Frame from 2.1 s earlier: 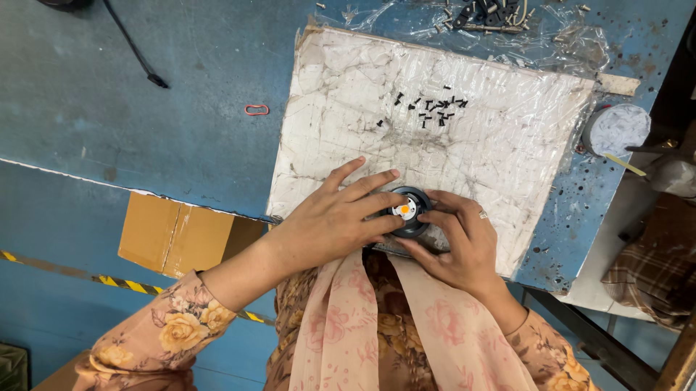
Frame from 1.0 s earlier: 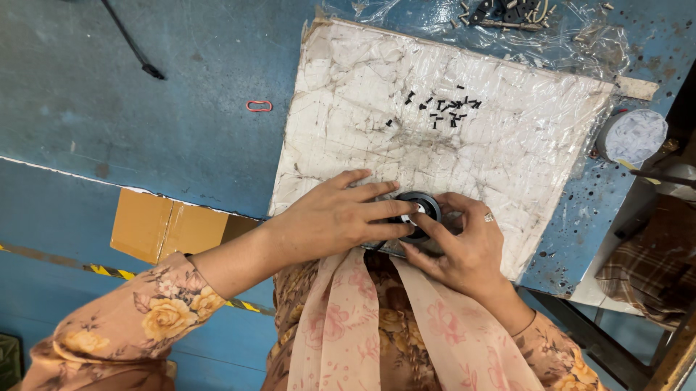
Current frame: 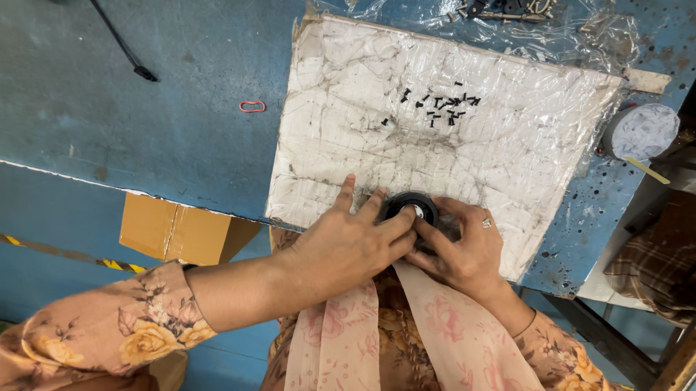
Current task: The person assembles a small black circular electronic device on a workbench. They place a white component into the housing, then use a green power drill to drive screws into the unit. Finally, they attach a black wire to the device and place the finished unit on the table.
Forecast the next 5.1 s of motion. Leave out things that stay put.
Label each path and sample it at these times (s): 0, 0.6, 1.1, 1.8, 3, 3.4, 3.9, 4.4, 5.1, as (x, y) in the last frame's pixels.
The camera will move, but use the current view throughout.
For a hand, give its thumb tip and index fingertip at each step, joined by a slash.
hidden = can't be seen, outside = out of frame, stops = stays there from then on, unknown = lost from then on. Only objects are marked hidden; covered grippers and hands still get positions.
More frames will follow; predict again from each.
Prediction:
left hand: (385, 253)/(408, 229) (378, 245)/(408, 225) (390, 246)/(415, 224) (397, 228)/(402, 219) (385, 239)/(410, 211) (384, 243)/(402, 228) (379, 233)/(407, 227) (409, 238)/(403, 224) (402, 232)/(408, 210)
right hand: (410, 241)/(420, 218) (409, 241)/(443, 213) (407, 241)/(439, 212) (405, 243)/(439, 202) (401, 240)/(429, 190) (402, 242)/(431, 193) (401, 246)/(434, 200) stops

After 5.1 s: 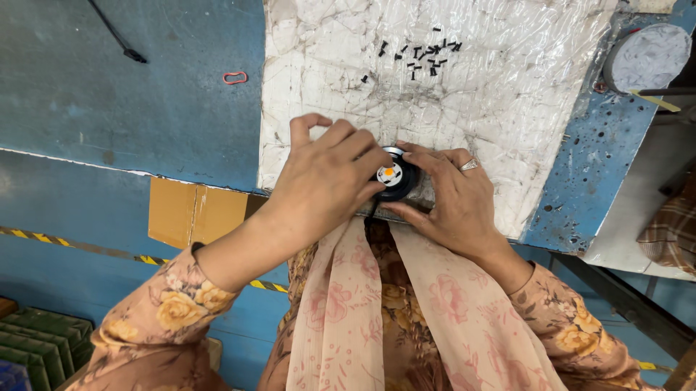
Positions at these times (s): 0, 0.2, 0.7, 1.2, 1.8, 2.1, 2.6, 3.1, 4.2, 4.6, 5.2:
black circular housing: (393, 174) (391, 173) (390, 174) (391, 173) (392, 173) (394, 174) (396, 171) (390, 175) (387, 177) (381, 178) (379, 179)
left hand: (380, 190)/(383, 166) (384, 191)/(384, 165) (375, 183)/(380, 172) (371, 180)/(379, 169) (380, 182)/(388, 167) (378, 176)/(384, 167) (378, 181)/(387, 166) (374, 200)/(390, 169) (382, 199)/(384, 179) (381, 201)/(380, 174) (374, 212)/(369, 185)
right hand: (386, 206)/(412, 155) (385, 206)/(412, 154) (386, 205)/(411, 154) (388, 205)/(410, 156) (386, 206)/(413, 156) (390, 206)/(415, 153) (390, 199)/(411, 151) (386, 206)/(410, 156) (389, 208)/(409, 160) (386, 213)/(400, 151) (379, 211)/(384, 142)

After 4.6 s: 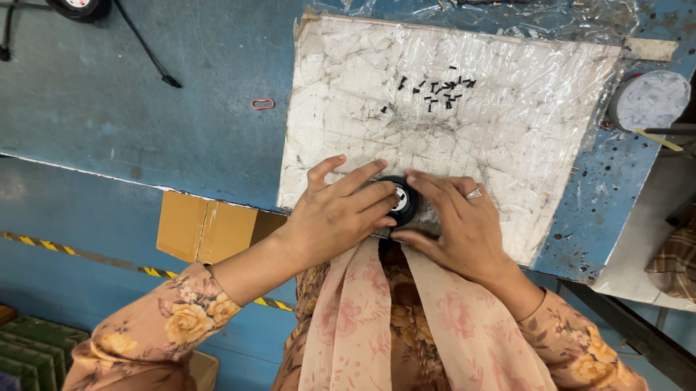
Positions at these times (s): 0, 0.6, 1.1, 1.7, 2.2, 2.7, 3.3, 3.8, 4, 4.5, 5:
left hand: (393, 223)/(393, 198) (386, 233)/(382, 208) (382, 230)/(382, 202) (384, 219)/(377, 207) (392, 217)/(391, 197) (371, 201)/(384, 191) (372, 205)/(384, 200) (375, 203)/(377, 206) (377, 200)/(380, 203) (379, 202)/(379, 203) (377, 209)/(379, 203)
right hand: (397, 234)/(413, 177) (390, 233)/(398, 169) (390, 232)/(398, 172) (386, 232)/(394, 171) (388, 229)/(398, 168) (382, 230)/(399, 171) (382, 233)/(402, 174) stops

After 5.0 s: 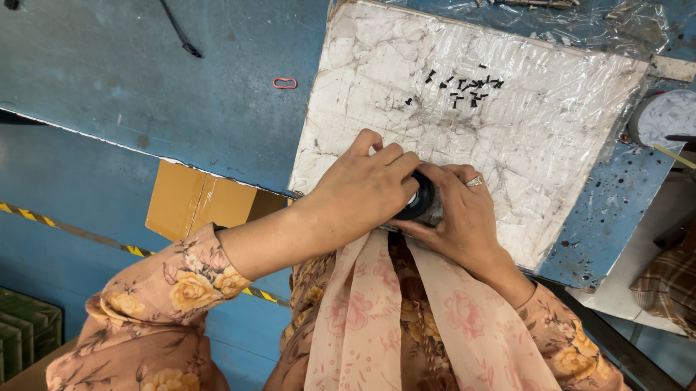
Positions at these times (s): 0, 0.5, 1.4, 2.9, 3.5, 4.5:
left hand: (394, 198)/(396, 192) (395, 194)/(394, 191) (394, 197)/(396, 190) (399, 198)/(399, 193) (395, 195)/(401, 191) (404, 208)/(405, 182)

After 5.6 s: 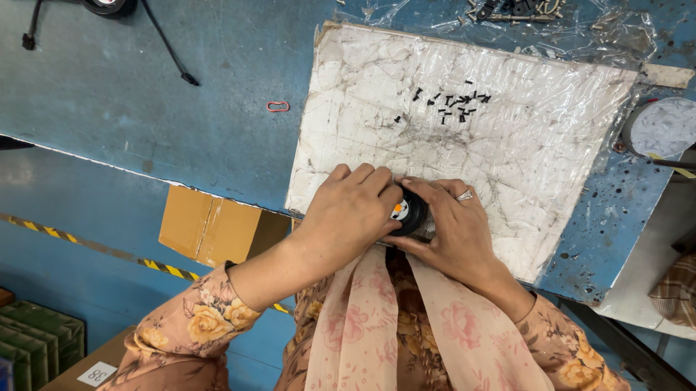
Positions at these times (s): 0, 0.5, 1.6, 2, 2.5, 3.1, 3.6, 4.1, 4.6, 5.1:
left hand: (396, 230)/(391, 201) (395, 225)/(386, 204) (395, 233)/(388, 214) (393, 229)/(388, 210) (392, 232)/(390, 208) (386, 211)/(387, 191) (382, 223)/(386, 189) stops
right hand: (391, 240)/(408, 180) (392, 240)/(406, 209) (393, 242)/(406, 214) (393, 241)/(404, 209) (392, 243)/(408, 222) stops

